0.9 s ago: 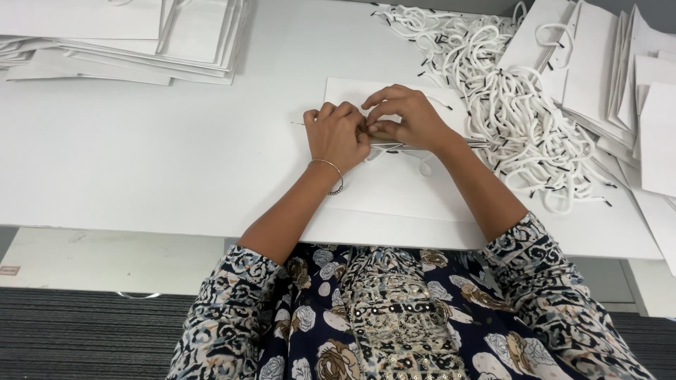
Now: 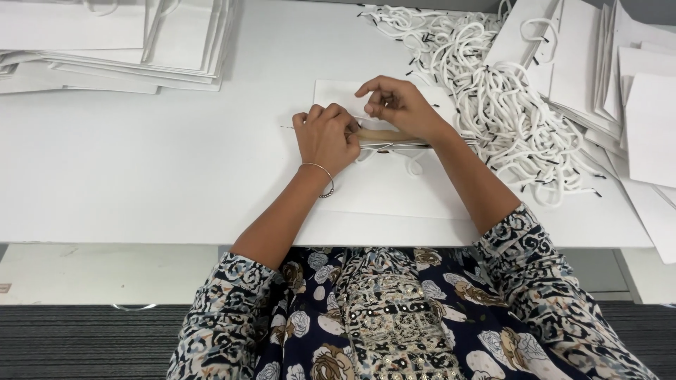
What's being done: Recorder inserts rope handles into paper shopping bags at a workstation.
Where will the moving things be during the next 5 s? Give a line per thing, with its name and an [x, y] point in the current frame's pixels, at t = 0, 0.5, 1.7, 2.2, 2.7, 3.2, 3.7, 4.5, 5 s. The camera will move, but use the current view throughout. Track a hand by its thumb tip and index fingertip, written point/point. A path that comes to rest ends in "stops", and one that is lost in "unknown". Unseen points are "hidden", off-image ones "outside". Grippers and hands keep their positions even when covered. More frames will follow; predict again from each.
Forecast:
white paper shopping bag: [389, 140] [391, 138] [396, 127] [399, 132] [398, 131] [398, 130] [398, 129] stops
white rope handle with black tips: [378, 104] [396, 91] [409, 107] [409, 109] [411, 110] [415, 110] stops
left hand: [347, 136]/[351, 135] [345, 140]/[353, 132] [407, 124]/[395, 128] [401, 142]/[398, 122] [408, 140]/[416, 128] [407, 140]/[417, 127] [408, 141]/[418, 127] [405, 140]/[419, 128] [404, 137]/[414, 125]
right hand: [366, 109]/[362, 96] [405, 69]/[408, 69] [424, 103]/[420, 92] [432, 111]/[430, 99] [428, 119]/[421, 113] [432, 114]/[428, 107] [431, 113]/[430, 107] [441, 120]/[430, 111] [427, 128]/[419, 117]

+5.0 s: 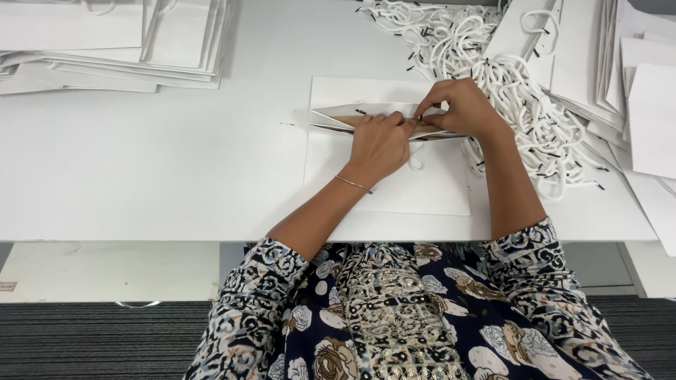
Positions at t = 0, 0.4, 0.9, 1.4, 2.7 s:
white paper shopping bag: [392, 122] [392, 122] [391, 122] [392, 121] [371, 72]
white rope handle with black tips: [416, 109] [415, 107] [414, 104] [422, 94] hidden
left hand: [402, 133]/[412, 121] [402, 132]/[411, 119] [401, 134]/[411, 118] [400, 135]/[411, 118] [346, 81]/[296, 52]
right hand: [425, 123]/[417, 112] [422, 113]/[419, 112] [419, 106]/[415, 108] [433, 91]/[434, 81] [432, 77]/[434, 63]

